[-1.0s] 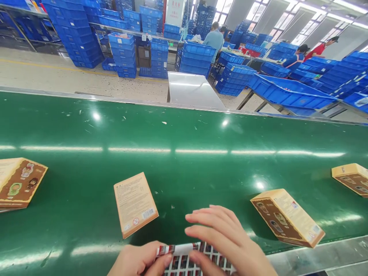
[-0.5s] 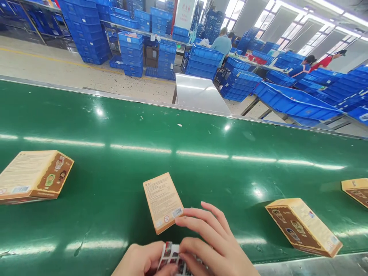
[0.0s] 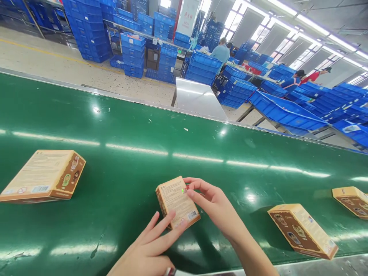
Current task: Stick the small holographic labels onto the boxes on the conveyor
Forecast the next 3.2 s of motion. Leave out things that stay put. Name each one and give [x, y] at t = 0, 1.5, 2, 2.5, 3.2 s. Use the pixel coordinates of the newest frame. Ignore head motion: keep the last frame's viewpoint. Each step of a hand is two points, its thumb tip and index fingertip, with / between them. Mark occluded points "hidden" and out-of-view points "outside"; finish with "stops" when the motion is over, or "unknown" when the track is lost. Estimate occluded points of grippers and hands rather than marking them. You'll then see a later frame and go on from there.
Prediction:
sheet of holographic labels: [175, 272] [204, 262] [190, 255] [188, 251] [186, 247]
small holographic label: [185, 191] [242, 197] stops
small holographic label: hidden hidden hidden [166, 161] [178, 177]
left hand: [175, 271]/outside [194, 259]/[186, 275] unknown
right hand: [186, 187]/[189, 197] [213, 222]/[209, 219] [189, 246]/[190, 254] [168, 166]/[165, 164] [179, 174]/[178, 183]

